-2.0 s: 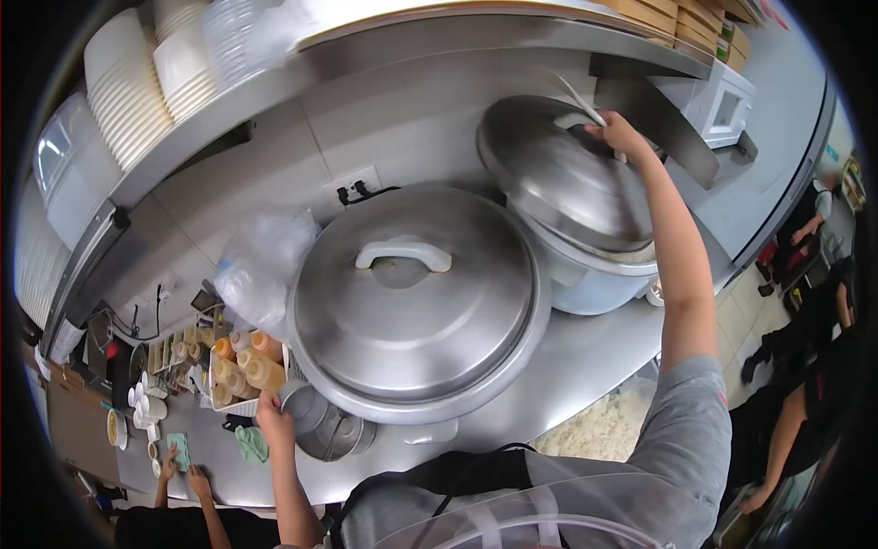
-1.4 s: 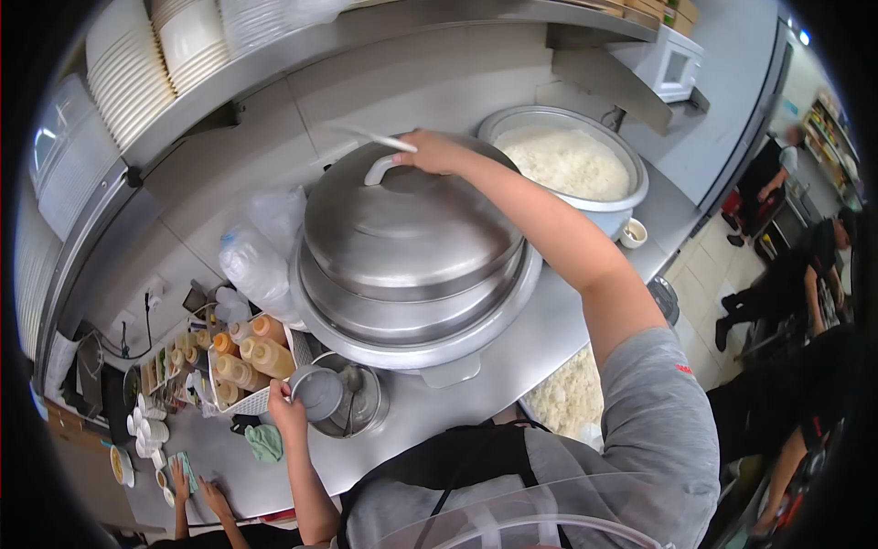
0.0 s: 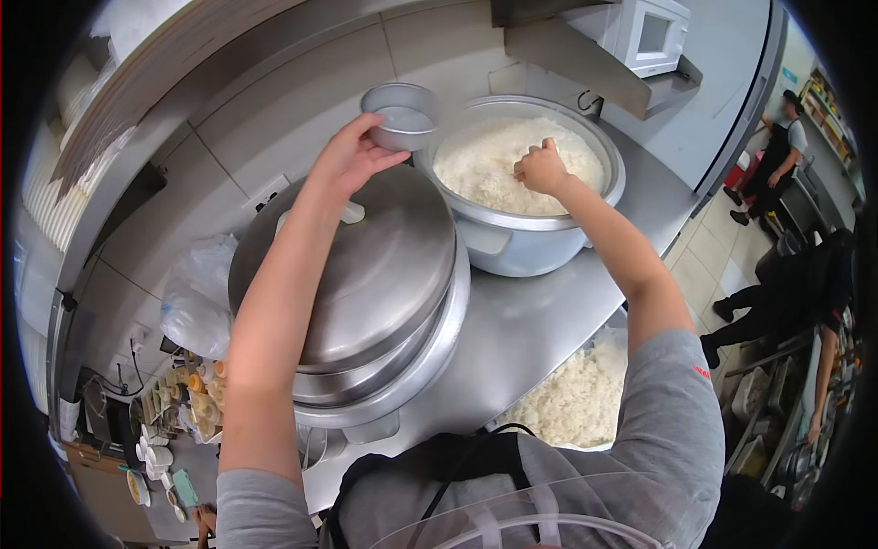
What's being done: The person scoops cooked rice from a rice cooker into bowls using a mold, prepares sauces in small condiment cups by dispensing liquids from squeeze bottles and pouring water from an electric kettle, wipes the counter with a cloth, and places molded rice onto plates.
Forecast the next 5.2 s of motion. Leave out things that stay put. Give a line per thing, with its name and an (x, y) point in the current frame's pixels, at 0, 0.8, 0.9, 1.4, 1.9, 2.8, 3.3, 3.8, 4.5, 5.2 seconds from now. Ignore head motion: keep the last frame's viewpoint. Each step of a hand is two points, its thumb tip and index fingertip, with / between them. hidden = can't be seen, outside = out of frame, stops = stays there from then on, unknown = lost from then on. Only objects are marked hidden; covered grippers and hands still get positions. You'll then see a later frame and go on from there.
white plastic rice paddle: (528, 176) (522, 83) (509, 91) (532, 118) (521, 168) (536, 92) (529, 109) (555, 103) (552, 105) (532, 105)
small round metal rice mold: (399, 117) (496, 135) (484, 125) (424, 101) (422, 93) (517, 129) (521, 128) (543, 126) (533, 130) (519, 125)
left hand: (381, 115)/(387, 120) (476, 123)/(481, 130) (466, 114)/(468, 121) (409, 85)/(411, 91) (410, 82)/(412, 87) (502, 123)/(504, 125) (506, 117)/(506, 117) (525, 118)/(525, 118) (516, 114)/(518, 117) (514, 119)/(517, 117)
right hand: (521, 179)/(526, 178) (537, 90)/(537, 89) (526, 98)/(526, 97) (512, 130)/(515, 131) (509, 167)/(516, 168) (571, 112)/(558, 99) (578, 124)/(554, 108) (598, 127)/(568, 104) (604, 131)/(567, 115) (557, 145)/(553, 123)

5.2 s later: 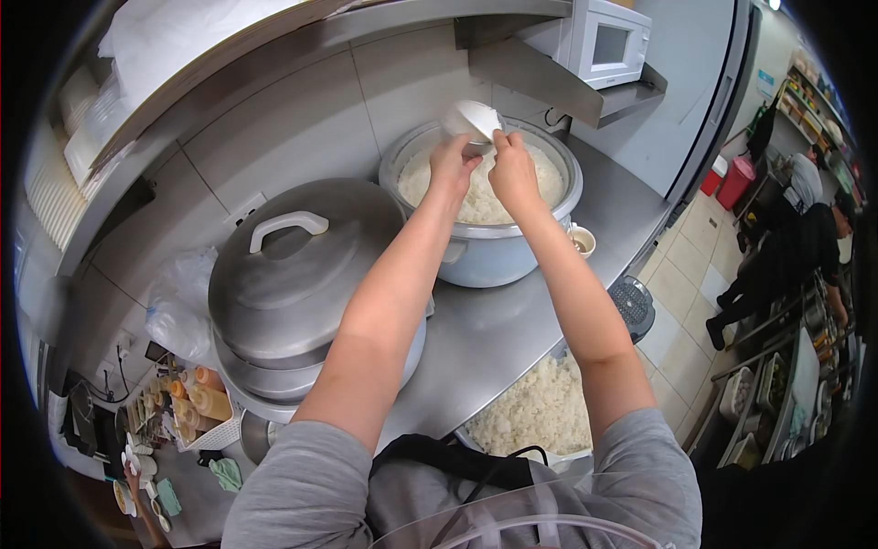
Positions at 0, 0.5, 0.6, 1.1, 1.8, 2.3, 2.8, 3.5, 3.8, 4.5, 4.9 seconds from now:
white plastic rice paddle: (479, 121) (521, 92) (498, 125) (487, 122) (215, 506) (268, 500) (270, 498) (270, 500) (269, 489) (259, 491) (268, 494)
small round metal rice mold: (471, 140) (452, 127) (434, 127) (146, 359) (216, 508) (269, 502) (275, 495) (272, 497) (271, 502) (270, 500) (271, 494)
left hand: (465, 135)/(469, 133) (438, 128)/(444, 127) (418, 124)/(423, 124) (126, 395)/(136, 374) (207, 523)/(215, 515) (262, 516)/(271, 511) (268, 498)/(264, 495) (266, 500)/(257, 496) (260, 513)/(260, 511) (273, 516)/(272, 516) (276, 511)/(277, 507)
right hand: (503, 156)/(499, 136) (533, 128)/(534, 107) (532, 147)/(526, 131) (507, 155)/(505, 152) (224, 506)/(218, 498) (288, 511)/(272, 500) (294, 508)/(272, 496) (284, 507)/(270, 495) (283, 504)/(277, 490) (273, 507)/(266, 493) (278, 505)/(274, 492)

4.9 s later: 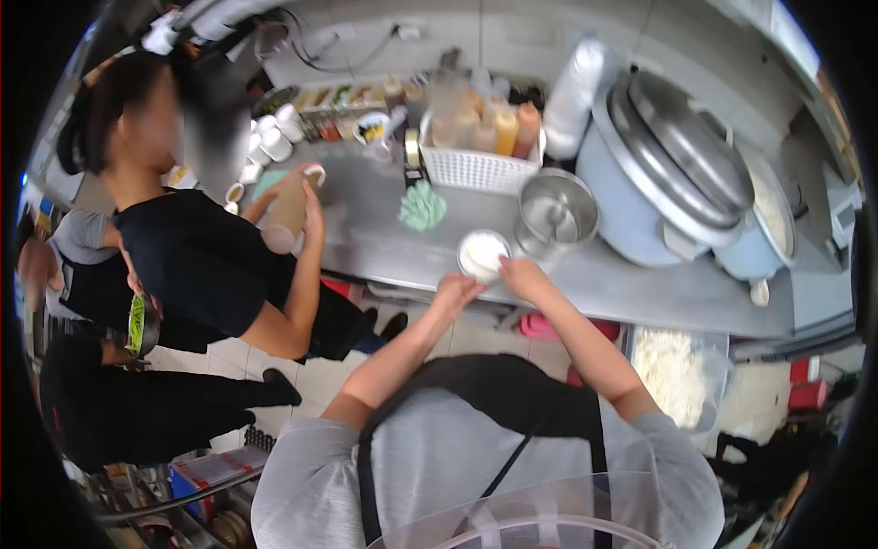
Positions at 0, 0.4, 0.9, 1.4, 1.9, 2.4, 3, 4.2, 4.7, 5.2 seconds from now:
white plastic rice paddle: (487, 254) (554, 201) (554, 211) stops
small round metal rice mold: (483, 257) (480, 252) (480, 252) (480, 252) (480, 252) (480, 252) (480, 252) (471, 238) (492, 194) (563, 216)
white paper bowl: hidden hidden hidden hidden hidden hidden outside (465, 245) (470, 235) (473, 237)
left hand: (473, 276)/(472, 274) (453, 262)/(450, 262) (417, 27)/(390, 39) unknown
right hand: (500, 270)/(500, 256) (561, 209)/(566, 200) (582, 105)/(582, 100) outside outside outside outside (487, 240)/(496, 234) (501, 228)/(507, 208) (576, 236)/(593, 227)

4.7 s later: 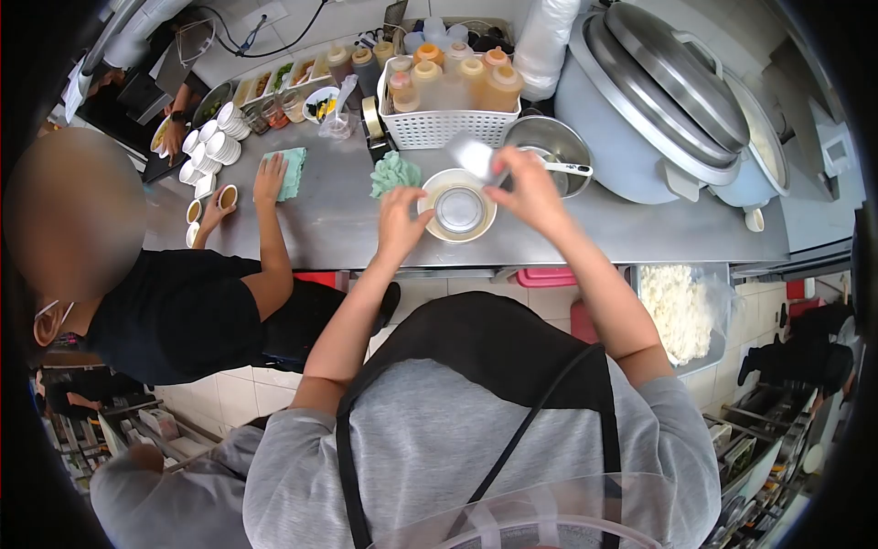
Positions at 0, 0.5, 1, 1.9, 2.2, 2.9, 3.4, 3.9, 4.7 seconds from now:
steel rice cooker lid with white handle: (679, 75) (679, 75) (679, 75) (679, 75) (679, 75) (693, 81) (746, 91) (754, 131) (750, 115)
small round metal rice mold: (475, 156) (556, 168) (539, 166) (532, 157) stops
flat metal mold base disc: (460, 210) (473, 197) (541, 166) hidden hidden hidden hidden hidden hidden
white paper bowl: (457, 206) (461, 207) (461, 207) (547, 274) (680, 259) (706, 209) stops
left hand: (438, 211)/(422, 193) (452, 208)/(453, 203) (511, 164)/(498, 150) (521, 255)/(520, 250) (571, 227)/(567, 217) (610, 171)/(603, 166) (603, 155)/(597, 152) (600, 158)/(590, 155) (409, 174)/(403, 171)
right hand: (493, 195)/(498, 173) (579, 193)/(594, 180) (566, 179)/(577, 179) (581, 288)/(581, 284) (697, 284)/(693, 283) (724, 66)/(721, 52) (766, 73)/(764, 66) (771, 111)/(772, 108) (770, 96)/(777, 97)

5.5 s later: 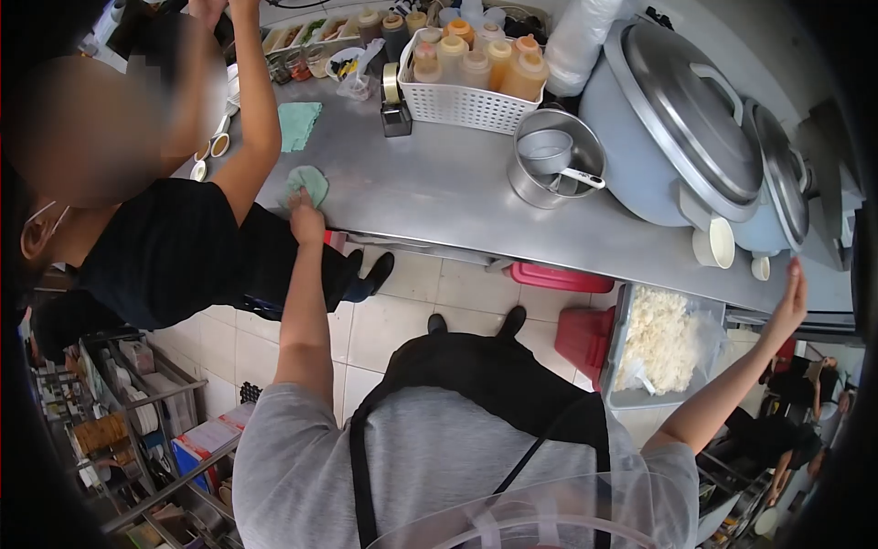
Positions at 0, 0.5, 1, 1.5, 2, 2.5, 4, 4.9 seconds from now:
crumpled green cloth: (306, 187) (507, 212) (656, 257) (442, 286) (475, 160) (426, 183) (471, 164) (470, 164)
left hand: (315, 213)/(307, 191) (482, 232)/(485, 221) (360, 305)/(361, 295) (408, 296)/(408, 278) (389, 277)/(390, 264) (370, 195)/(369, 189) outside (284, 88)/(289, 92)
right hand: (796, 270)/(797, 258) (499, 244)/(492, 223) (644, 268)/(649, 253) (450, 290)/(445, 275) (457, 181)/(458, 179) (420, 176)/(420, 166) (443, 175)/(442, 155) (443, 170)/(442, 151)

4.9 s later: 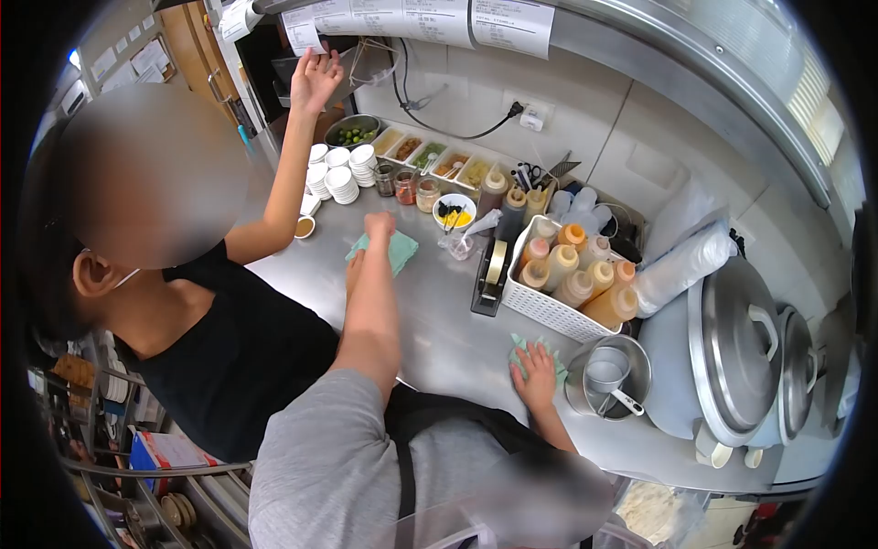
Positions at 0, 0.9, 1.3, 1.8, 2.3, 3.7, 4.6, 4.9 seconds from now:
long paper order ticket: (438, 21) (438, 21) (438, 21) (427, 37) (416, 31) (484, 50) (485, 34) (475, 43)
left hand: (387, 209)/(391, 216) (331, 167)/(330, 168) (385, 51)/(426, 38) (398, 67)/(397, 57) (395, 52)/(393, 49) (449, 84)/(450, 50) (450, 57)/(447, 7) (437, 80)/(438, 43)

